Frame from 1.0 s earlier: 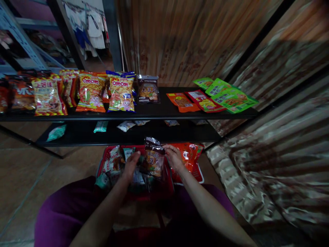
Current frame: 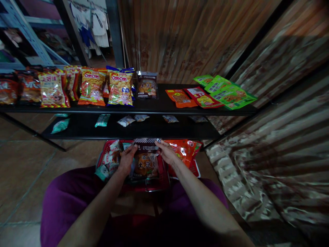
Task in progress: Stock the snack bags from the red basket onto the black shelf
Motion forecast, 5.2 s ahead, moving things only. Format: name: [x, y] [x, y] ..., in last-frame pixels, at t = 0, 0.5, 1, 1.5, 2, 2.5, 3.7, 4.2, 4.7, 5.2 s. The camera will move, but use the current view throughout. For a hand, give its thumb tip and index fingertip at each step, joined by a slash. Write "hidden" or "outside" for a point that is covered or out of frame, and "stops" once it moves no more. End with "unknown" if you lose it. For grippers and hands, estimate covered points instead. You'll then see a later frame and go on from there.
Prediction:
brown potato snack bag with checkered top: [146, 162] [141, 151] [141, 145] [143, 142] [142, 141] [141, 141] [144, 140] [139, 139] stops
left hand: [139, 145]/[139, 147] [129, 138]/[131, 142] unknown
right hand: [155, 142]/[155, 143] [153, 147]/[149, 146] [149, 152]/[147, 144] [151, 149]/[149, 143] [152, 146]/[151, 144] [152, 147]/[151, 144] [154, 145]/[155, 144] [152, 152]/[151, 145] stops

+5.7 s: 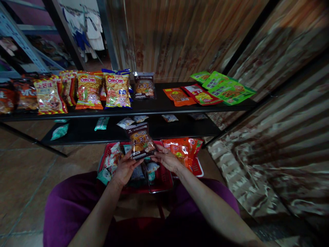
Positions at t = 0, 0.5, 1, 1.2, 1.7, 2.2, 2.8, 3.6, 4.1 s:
brown potato snack bag with checkered top: [141, 141] [143, 142] [143, 141] [142, 142] [139, 144] [135, 144] [147, 161] [147, 159] [151, 159]
left hand: [138, 159]/[137, 149] [139, 159]/[137, 151] [139, 159]/[136, 148] [139, 160]/[136, 149] [145, 150]/[135, 141] [134, 150]/[129, 144] [139, 159]/[139, 153] [138, 151]/[138, 151] [140, 151]/[143, 154]
right hand: [154, 153]/[152, 145] [156, 154]/[154, 145] [157, 154]/[155, 147] [157, 154]/[155, 146] [154, 160]/[146, 153] [150, 160]/[146, 150] [157, 141]/[156, 142] stops

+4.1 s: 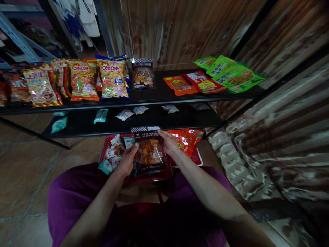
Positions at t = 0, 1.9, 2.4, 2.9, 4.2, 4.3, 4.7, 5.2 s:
brown potato snack bag with checkered top: [150, 151] [136, 141] [136, 144] [135, 145] [146, 137] [146, 132] [143, 115] [144, 112]
right hand: [157, 131]/[157, 132] [148, 152]/[147, 143] [150, 150]/[147, 143] [143, 160]/[141, 143] [156, 143]/[152, 136] [159, 141]/[155, 133] [157, 131]/[157, 125] [159, 135]/[161, 120]

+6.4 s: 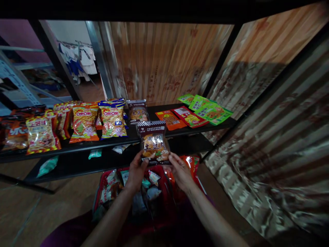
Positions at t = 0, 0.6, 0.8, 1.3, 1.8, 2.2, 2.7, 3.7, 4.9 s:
brown potato snack bag with checkered top: [154, 143] [151, 137] [153, 136] [152, 134] [154, 128] [143, 113] [140, 114] stops
left hand: [150, 159]/[146, 150] [142, 145]/[143, 144] [143, 141]/[146, 144] [141, 137]/[144, 141] [142, 141]/[142, 141] [136, 129]/[133, 123] [137, 130]/[135, 122] [141, 131]/[140, 125] [144, 133]/[143, 125]
right hand: [169, 157]/[167, 154] [164, 147]/[164, 145] [165, 147]/[165, 145] [165, 147]/[165, 144] [165, 139]/[166, 136] [155, 121]/[156, 120] [149, 118]/[149, 117] stops

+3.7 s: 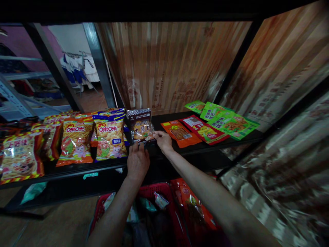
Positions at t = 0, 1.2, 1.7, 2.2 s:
left hand: [145, 150]/[143, 142] [148, 152]/[146, 141] [149, 156]/[146, 147] [147, 156]/[145, 148]
right hand: [154, 135]/[153, 133] [153, 134]/[154, 131] [156, 136]/[157, 130] [159, 147]/[159, 141]

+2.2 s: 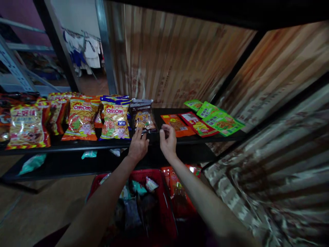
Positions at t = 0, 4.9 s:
right hand: [161, 132]/[161, 127] [141, 217]/[139, 218]

